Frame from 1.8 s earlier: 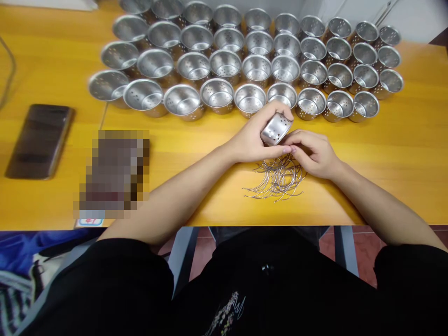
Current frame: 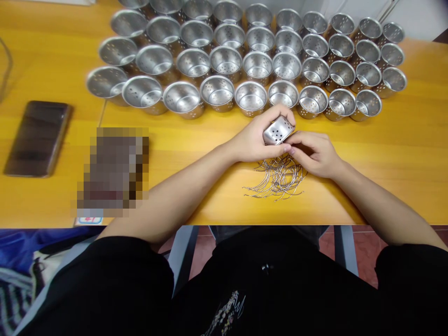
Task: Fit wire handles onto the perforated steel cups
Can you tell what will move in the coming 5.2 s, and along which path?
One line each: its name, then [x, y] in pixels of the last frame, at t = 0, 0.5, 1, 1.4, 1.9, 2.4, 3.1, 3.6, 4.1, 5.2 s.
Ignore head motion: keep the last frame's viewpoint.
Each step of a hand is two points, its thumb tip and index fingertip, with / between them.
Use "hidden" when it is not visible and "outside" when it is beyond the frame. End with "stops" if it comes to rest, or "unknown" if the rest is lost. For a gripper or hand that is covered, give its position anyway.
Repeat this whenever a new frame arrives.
left hand: [290, 160]/[291, 127] [290, 160]/[290, 129] [291, 157]/[290, 131] [293, 156]/[289, 130] [291, 162]/[292, 135] [289, 160]/[292, 131] [281, 156]/[291, 115] [281, 160]/[290, 114] [285, 162]/[292, 121] [275, 155]/[290, 114]
right hand: [286, 151]/[281, 151] [288, 149]/[280, 150] [289, 147]/[280, 149] [290, 147]/[281, 149] [290, 150]/[282, 152] [292, 146]/[283, 146] [286, 148]/[278, 150] [284, 154]/[277, 154] [286, 149]/[290, 153] [314, 134]/[303, 149]

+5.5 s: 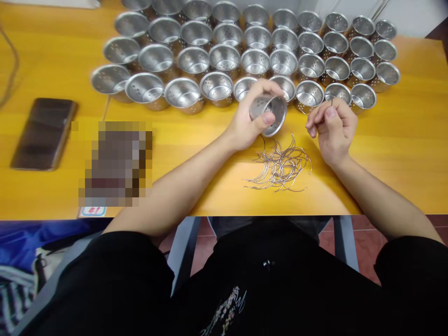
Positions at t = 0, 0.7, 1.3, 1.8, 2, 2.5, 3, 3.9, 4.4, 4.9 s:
perforated steel cup: [268, 114] [269, 175] [279, 121] [258, 112] [252, 107] [241, 96] [254, 116] [267, 124] [270, 118] [273, 112]
pile of wire handles: [281, 165] [281, 165] [281, 165] [281, 165] [273, 174] [315, 154] [363, 156] [369, 157] [380, 173] [380, 173]
curved wire handle: [323, 105] [322, 176] [296, 124] [308, 105] hidden hidden hidden hidden [290, 120] [289, 126]
left hand: [264, 128]/[280, 96] [249, 151]/[264, 156] [261, 82]/[288, 105] [247, 78]/[266, 100] unknown
right hand: [326, 111]/[315, 128] [322, 180]/[313, 193] [289, 119]/[302, 127] [306, 94]/[302, 105] [252, 148]/[253, 154] [280, 161]/[275, 163] [336, 162]/[330, 164] [339, 150]/[330, 146] [301, 111]/[299, 120] [295, 106]/[298, 123]

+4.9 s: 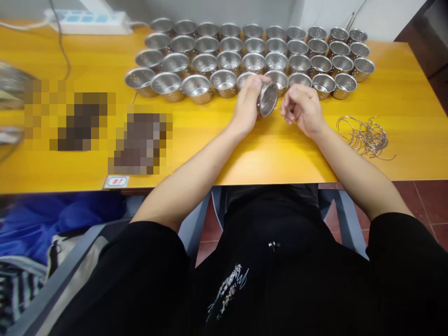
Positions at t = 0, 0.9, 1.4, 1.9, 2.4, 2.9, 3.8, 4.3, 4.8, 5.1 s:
perforated steel cup: [267, 99] [269, 105] [269, 108] [269, 111] [269, 111] [270, 112] [270, 110] [270, 110] [270, 104] [267, 103]
curved wire handle: [281, 105] [280, 103] [278, 106] [278, 106] [279, 107] [280, 107] [280, 105] [279, 106] [277, 98] [272, 103]
left hand: [258, 71]/[268, 87] [266, 82]/[272, 90] [269, 83]/[271, 94] [273, 91]/[272, 97] [271, 97]/[271, 97] [273, 98]/[272, 98] [272, 96]/[273, 96] [272, 94]/[273, 97] [263, 83]/[271, 90] [261, 77]/[269, 90]
right hand: [283, 81]/[289, 105] [281, 88]/[285, 110] [269, 90]/[284, 112] [267, 99]/[286, 119] [266, 104]/[288, 116] [265, 104]/[287, 119] [267, 102]/[290, 118] [270, 102]/[284, 118] [276, 100]/[280, 99] [265, 111]/[275, 108]

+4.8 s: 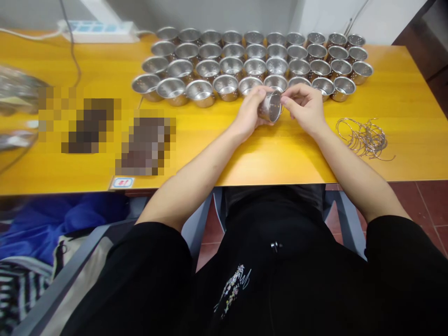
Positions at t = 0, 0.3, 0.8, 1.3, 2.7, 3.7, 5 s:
left hand: [265, 86]/[272, 93] [262, 80]/[270, 93] [265, 82]/[272, 93] [267, 88]/[274, 96] [261, 77]/[271, 93] [272, 84]/[277, 97] [261, 75]/[270, 92]
right hand: [277, 102]/[281, 101] [267, 113]/[276, 110] [274, 99]/[284, 103] [266, 116]/[275, 119] [267, 113]/[275, 113] [272, 106]/[281, 107] [275, 100]/[278, 97]

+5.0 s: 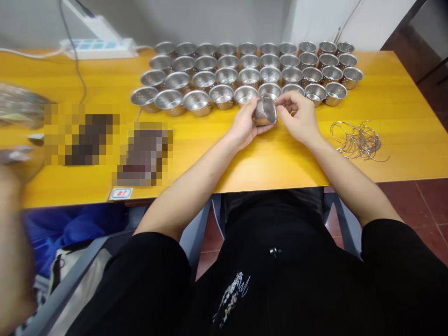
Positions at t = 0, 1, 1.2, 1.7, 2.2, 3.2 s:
perforated steel cup: [265, 112] [266, 108] [266, 109] [265, 109] [384, 21] [357, 54]
curved wire handle: [273, 105] [268, 105] [268, 106] [267, 105] [387, 17] [359, 51]
left hand: [254, 85]/[264, 99] [253, 82]/[269, 94] [255, 83]/[268, 94] [254, 82]/[272, 94] [263, 98]/[269, 112] [265, 118]/[275, 117]
right hand: [269, 108]/[272, 104] [258, 126]/[264, 89] [263, 112]/[265, 98] [257, 128]/[261, 91] [333, 50]/[350, 11] [347, 61]/[363, 42]

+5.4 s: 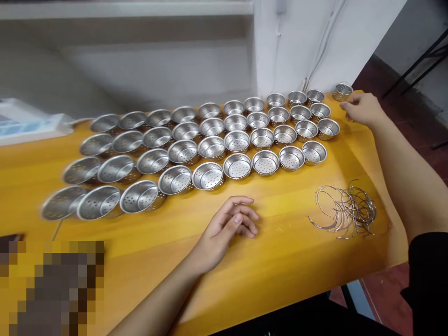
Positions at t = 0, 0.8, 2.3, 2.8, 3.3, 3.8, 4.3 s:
perforated steel cup: [328, 129] hidden [260, 239] [260, 239] [260, 239] [261, 239] [260, 232]
curved wire handle: hidden hidden [343, 190] [312, 207] [323, 200] [340, 218] [313, 210]
left hand: [242, 212]/[252, 205] [259, 219]/[260, 199] [243, 213]/[254, 200] [246, 207]/[255, 197] [247, 208]/[255, 196] [262, 239]/[262, 197] [264, 258]/[266, 202]

